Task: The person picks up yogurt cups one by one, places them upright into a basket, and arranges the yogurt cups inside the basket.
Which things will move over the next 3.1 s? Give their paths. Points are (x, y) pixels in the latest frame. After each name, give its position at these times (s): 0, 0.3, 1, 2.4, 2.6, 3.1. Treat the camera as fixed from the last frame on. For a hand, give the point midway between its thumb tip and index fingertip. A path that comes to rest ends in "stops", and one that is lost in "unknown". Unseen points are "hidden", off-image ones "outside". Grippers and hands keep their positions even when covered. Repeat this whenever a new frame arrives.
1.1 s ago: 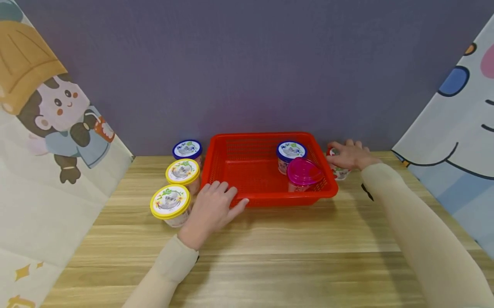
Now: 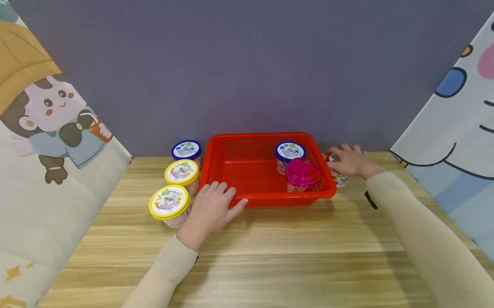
red-lidded strawberry yogurt cup: (337, 169) (338, 170) (342, 163) (339, 147) (338, 145) (333, 140)
right hand: (329, 158) (329, 159) (335, 152) (332, 134) (331, 131) (326, 126)

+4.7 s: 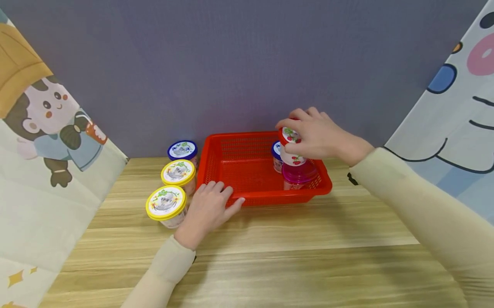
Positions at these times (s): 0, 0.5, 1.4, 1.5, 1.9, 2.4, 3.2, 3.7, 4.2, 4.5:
red-lidded strawberry yogurt cup: (293, 146) (285, 143) (267, 154) (267, 155) (266, 161) (265, 166) (263, 171) stops
right hand: (284, 137) (276, 133) (258, 147) (258, 149) (257, 155) (254, 162) (252, 171) (252, 174) stops

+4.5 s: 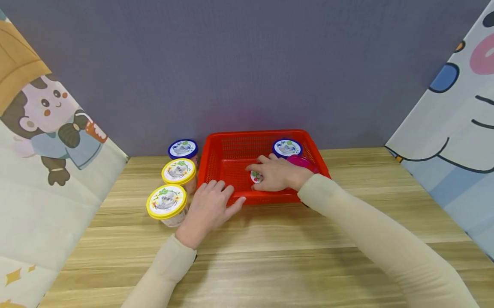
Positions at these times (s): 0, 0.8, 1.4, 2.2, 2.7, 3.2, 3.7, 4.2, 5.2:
right hand: (251, 180) (249, 175) (254, 169) (271, 177) (280, 181) (291, 186) (301, 190) (304, 197) (301, 196)

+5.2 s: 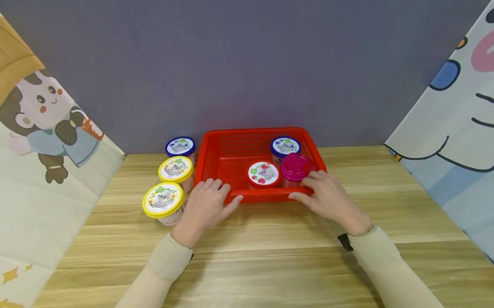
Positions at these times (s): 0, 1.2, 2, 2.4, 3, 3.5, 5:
left hand: (235, 197) (232, 194) (221, 194) (218, 183) (203, 181) (190, 185) (184, 196)

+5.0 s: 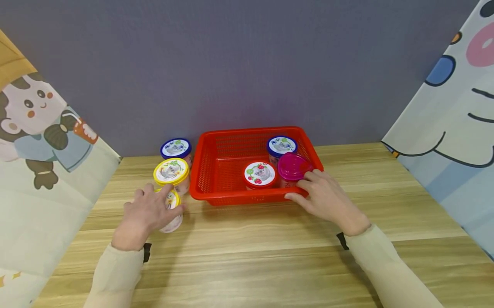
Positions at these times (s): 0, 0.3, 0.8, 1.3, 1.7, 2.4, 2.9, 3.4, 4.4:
yellow-lidded yogurt cup: (167, 210) (167, 211) (166, 210) (171, 213) (172, 211) (173, 200) (176, 183) (184, 171) (206, 147)
left hand: (180, 198) (180, 198) (181, 198) (186, 199) (187, 195) (185, 183) (183, 169) (190, 155) (215, 134)

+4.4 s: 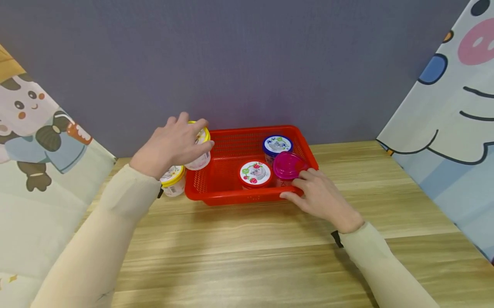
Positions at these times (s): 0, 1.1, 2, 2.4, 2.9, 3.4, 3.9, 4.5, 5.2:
yellow-lidded yogurt cup: (195, 147) (218, 136) (228, 138) (235, 142) (241, 147) (246, 149) (248, 150) (250, 151) (253, 151)
left hand: (209, 134) (231, 122) (241, 124) (249, 128) (254, 135) (258, 139) (261, 143) (264, 146) (266, 147)

